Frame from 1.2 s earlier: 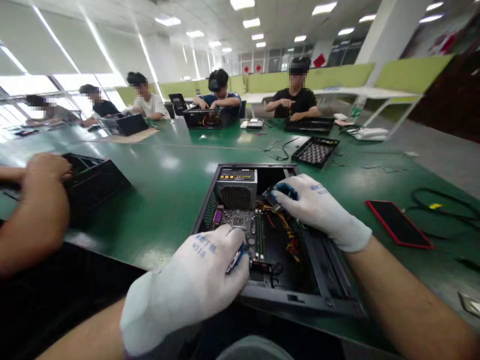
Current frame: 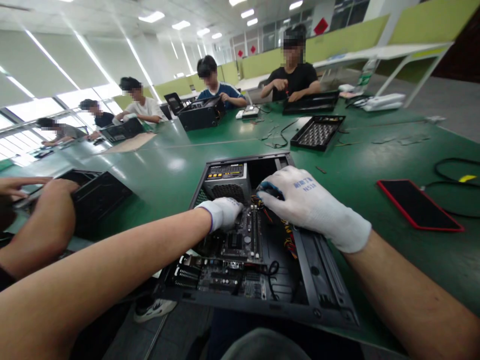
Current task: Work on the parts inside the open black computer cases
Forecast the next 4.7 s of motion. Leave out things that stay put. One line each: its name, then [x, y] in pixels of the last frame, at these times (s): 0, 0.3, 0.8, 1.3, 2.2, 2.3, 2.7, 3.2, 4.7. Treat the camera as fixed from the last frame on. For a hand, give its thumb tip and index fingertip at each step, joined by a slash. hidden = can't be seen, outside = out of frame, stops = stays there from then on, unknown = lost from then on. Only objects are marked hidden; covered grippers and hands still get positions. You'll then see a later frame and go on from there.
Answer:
left hand: [233, 227]/[239, 215] [232, 225]/[237, 216] [233, 223]/[237, 215] [233, 224]/[237, 214] [234, 222]/[239, 213] [234, 219]/[239, 210] [231, 216]/[237, 207] [235, 225]/[238, 215] [234, 230]/[239, 217]

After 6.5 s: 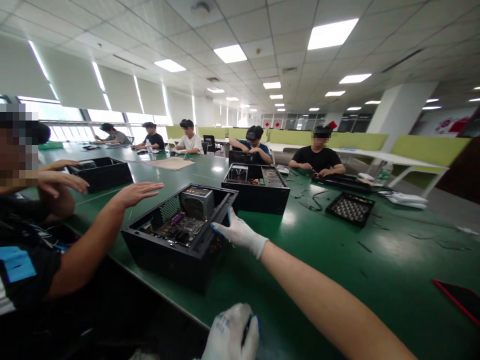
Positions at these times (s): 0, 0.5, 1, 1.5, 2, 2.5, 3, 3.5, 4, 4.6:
open black computer case with dark motherboard: [182, 232] [131, 203] stops
open black computer case with blue motherboard: [255, 187] [253, 187] [253, 188] [262, 210] [298, 256] [329, 305] [328, 315] [331, 324] stops
black CPU cooler fan: hidden hidden hidden hidden [311, 265] [311, 265] [311, 265] [277, 265] [317, 251] [320, 244]
right hand: [211, 224]/[227, 206] [242, 200]/[244, 193] [262, 195]/[264, 189] [274, 224]/[273, 216] [366, 315]/[340, 294] unknown

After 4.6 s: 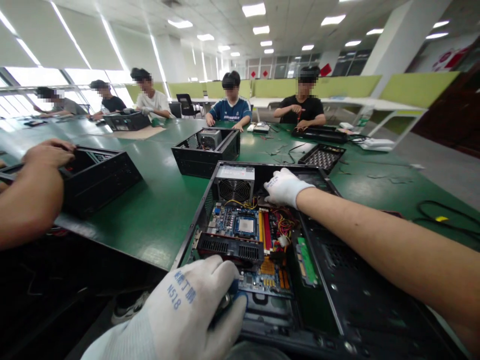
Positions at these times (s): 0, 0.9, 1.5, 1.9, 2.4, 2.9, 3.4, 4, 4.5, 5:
left hand: [236, 288]/[233, 291] [243, 230]/[247, 218] [245, 229]/[247, 220] stops

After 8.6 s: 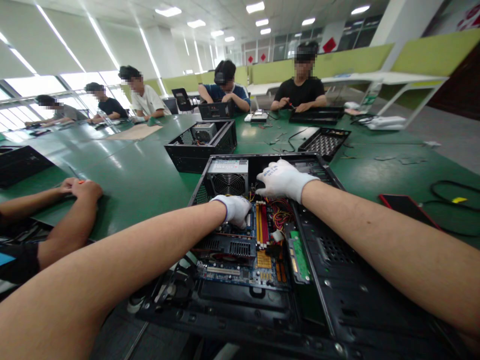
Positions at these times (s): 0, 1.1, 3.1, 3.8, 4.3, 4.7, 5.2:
open black computer case with blue motherboard: [269, 246] [269, 246] [136, 200] [100, 178] stops
open black computer case with red graphics card: [202, 145] [202, 145] [202, 145] [195, 147] [199, 160] [224, 192] [257, 232]
left hand: [241, 230]/[247, 216] [242, 228]/[246, 213] [178, 280]/[185, 271] [198, 240]/[200, 246] [198, 239]/[199, 243] [195, 243]/[194, 250] [240, 264]/[228, 273]
right hand: [256, 192]/[261, 182] [256, 193]/[261, 184] [148, 192]/[173, 179] [203, 153]/[205, 145] [208, 163]/[219, 155] [250, 216]/[262, 209] [294, 301]/[312, 300]

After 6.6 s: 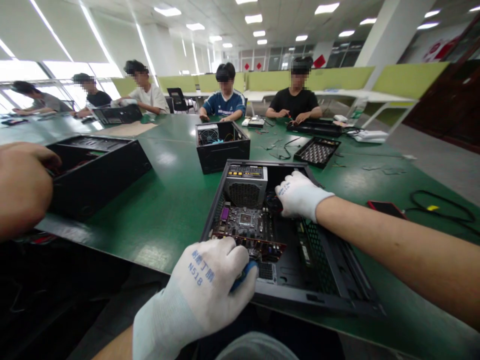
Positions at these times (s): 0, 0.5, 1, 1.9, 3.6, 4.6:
open black computer case with red graphics card: [279, 236] [279, 236] [279, 236] [279, 236] [279, 236] [176, 222]
round CPU cooler fan with blue center: [275, 202] [278, 203] [283, 197] [290, 197] [289, 196] [210, 192]
left hand: [250, 266]/[239, 275] [252, 253]/[248, 258] [254, 218]/[256, 209] unknown
right hand: [283, 215]/[281, 202] [285, 227]/[276, 201] [270, 204]/[272, 195] [276, 201]/[274, 190] [277, 197]/[275, 186] [212, 181]/[224, 170]

